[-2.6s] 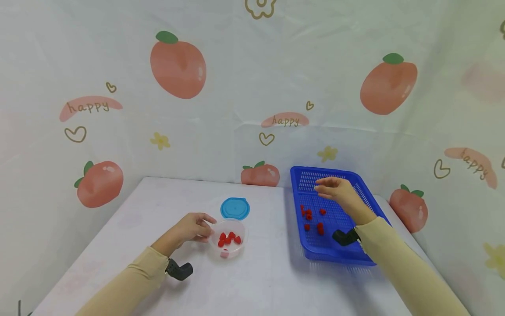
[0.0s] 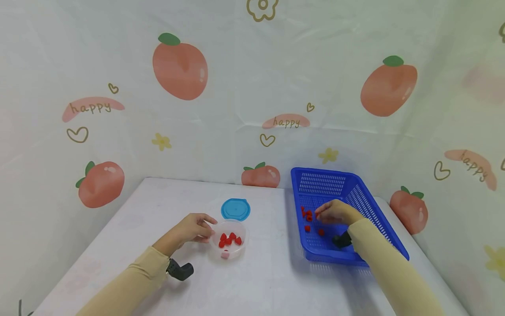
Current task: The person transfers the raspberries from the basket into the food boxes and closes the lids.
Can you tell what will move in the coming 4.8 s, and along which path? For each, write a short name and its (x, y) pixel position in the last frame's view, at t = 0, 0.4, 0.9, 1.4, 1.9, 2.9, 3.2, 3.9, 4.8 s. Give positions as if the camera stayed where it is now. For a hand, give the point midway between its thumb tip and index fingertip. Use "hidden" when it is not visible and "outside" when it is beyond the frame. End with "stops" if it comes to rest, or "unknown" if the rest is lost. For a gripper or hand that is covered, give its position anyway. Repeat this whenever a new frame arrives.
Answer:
red raspberry: (318, 216) (317, 204) (315, 194) (304, 195) (278, 203) (249, 229) (247, 229) (246, 230) (232, 254)
right hand: (316, 219) (315, 207) (313, 196) (298, 198) (273, 207) (243, 232) stops

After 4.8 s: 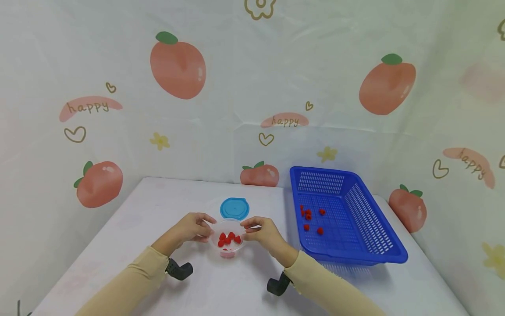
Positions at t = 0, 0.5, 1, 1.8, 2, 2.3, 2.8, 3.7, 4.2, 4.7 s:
right hand: (238, 233) (239, 232) (243, 229) (274, 210) (292, 194) (309, 187) (316, 203) (322, 225) (322, 229) (318, 233)

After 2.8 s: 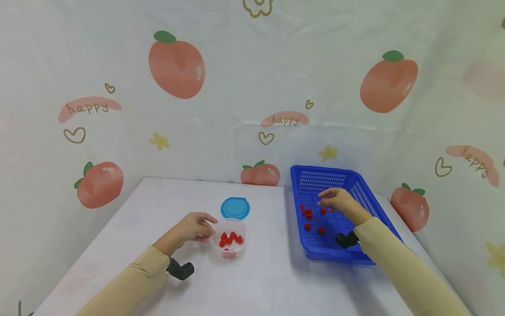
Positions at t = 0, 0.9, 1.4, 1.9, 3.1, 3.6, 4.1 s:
red raspberry: (321, 231) (321, 231) (321, 231) (321, 231) (319, 226) (313, 208) (304, 195)
right hand: (317, 203) (323, 225) (323, 228) (319, 232) (317, 230) (310, 210) (302, 197)

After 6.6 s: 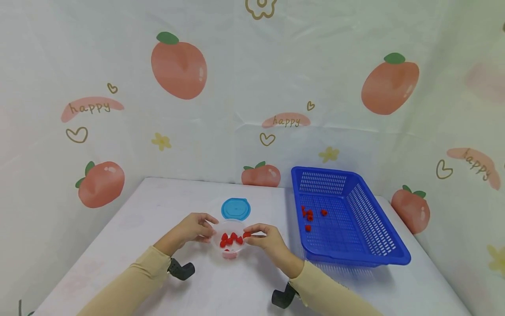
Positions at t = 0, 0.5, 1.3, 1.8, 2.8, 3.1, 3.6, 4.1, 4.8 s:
red raspberry: (247, 235) (246, 235) (238, 246) stops
right hand: (242, 237) (241, 237) (242, 237) (242, 237) (250, 241) (274, 215) (314, 172) (322, 173) (323, 198)

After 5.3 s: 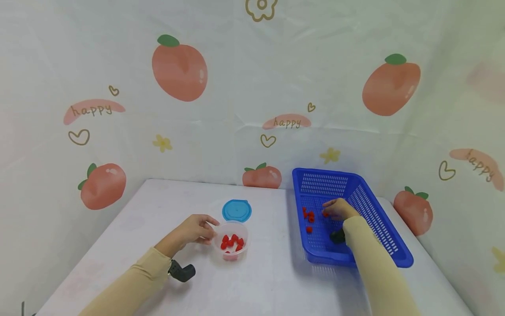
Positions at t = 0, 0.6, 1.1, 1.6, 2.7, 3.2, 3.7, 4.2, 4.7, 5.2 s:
red raspberry: (325, 214) (325, 215) (324, 212) (322, 200) (299, 175) (259, 203) (239, 234) stops
right hand: (324, 211) (322, 220) (323, 215) (319, 200) (297, 176) (256, 206) (234, 235) (237, 237) stops

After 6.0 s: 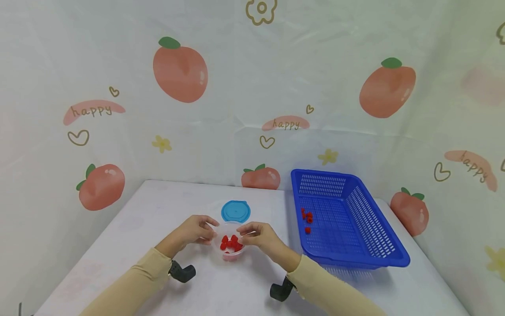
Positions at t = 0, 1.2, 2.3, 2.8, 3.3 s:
right hand: (236, 237) (308, 174) (308, 203) (308, 213) (308, 219)

